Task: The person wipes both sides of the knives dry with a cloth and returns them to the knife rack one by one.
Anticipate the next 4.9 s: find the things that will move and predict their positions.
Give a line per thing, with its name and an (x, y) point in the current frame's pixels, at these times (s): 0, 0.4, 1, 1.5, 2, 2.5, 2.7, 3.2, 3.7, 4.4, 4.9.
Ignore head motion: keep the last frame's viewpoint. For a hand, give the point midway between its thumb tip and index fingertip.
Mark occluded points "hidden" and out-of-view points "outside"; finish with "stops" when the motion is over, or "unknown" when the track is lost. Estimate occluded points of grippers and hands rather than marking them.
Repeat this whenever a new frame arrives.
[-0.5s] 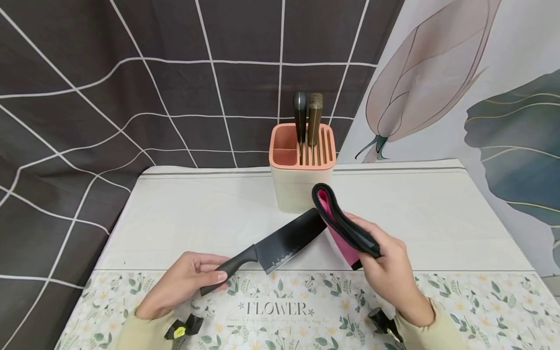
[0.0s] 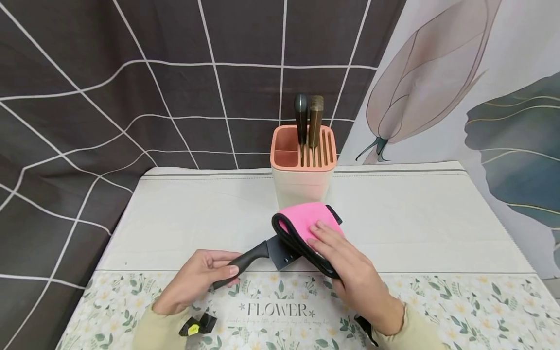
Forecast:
black kitchen cleaver: (282, 250) (286, 248) (289, 252) (289, 248) (288, 250) (287, 249) (287, 248) (283, 246) (282, 244) (288, 247) (291, 244)
pink cloth with black trim: (308, 231) (305, 244) (308, 251) (312, 246) (330, 240) (344, 236) (351, 236) (350, 224) (359, 219) (315, 236) (310, 248)
left hand: (244, 266) (249, 263) (251, 262) (249, 258) (247, 256) (245, 253) (244, 252) (239, 251) (238, 249) (249, 250) (251, 248)
right hand: (327, 251) (300, 264) (293, 279) (302, 270) (322, 259) (338, 251) (344, 247) (360, 235) (376, 227) (330, 249) (296, 269)

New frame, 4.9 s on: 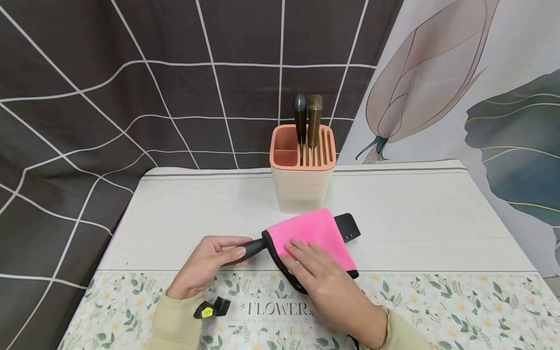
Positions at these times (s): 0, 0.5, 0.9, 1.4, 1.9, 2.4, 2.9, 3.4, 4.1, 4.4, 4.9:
black kitchen cleaver: (291, 243) (292, 243) (292, 242) (285, 245) (287, 243) (285, 242) (282, 240) (281, 238) (281, 236) (284, 235) (293, 239)
pink cloth with black trim: (310, 247) (311, 247) (313, 246) (330, 241) (341, 238) (355, 234) (351, 219) (380, 223) (348, 246) (321, 264) (288, 277)
left hand: (251, 248) (252, 248) (251, 248) (248, 247) (247, 246) (243, 245) (238, 244) (232, 244) (230, 243) (232, 243) (242, 244)
right hand: (295, 268) (294, 271) (298, 269) (314, 258) (328, 251) (343, 243) (364, 228) (393, 213) (354, 222) (332, 237) (306, 252)

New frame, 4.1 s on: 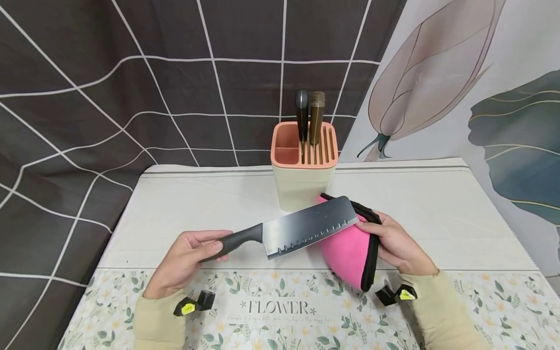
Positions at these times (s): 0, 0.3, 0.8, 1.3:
black kitchen cleaver: (282, 234) (286, 234) (294, 237) (297, 240)
pink cloth with black trim: (350, 245) (322, 263) (289, 276) (287, 278)
left hand: (231, 242) (233, 242) (243, 243) (248, 245)
right hand: (356, 220) (333, 236) (307, 251) (306, 256)

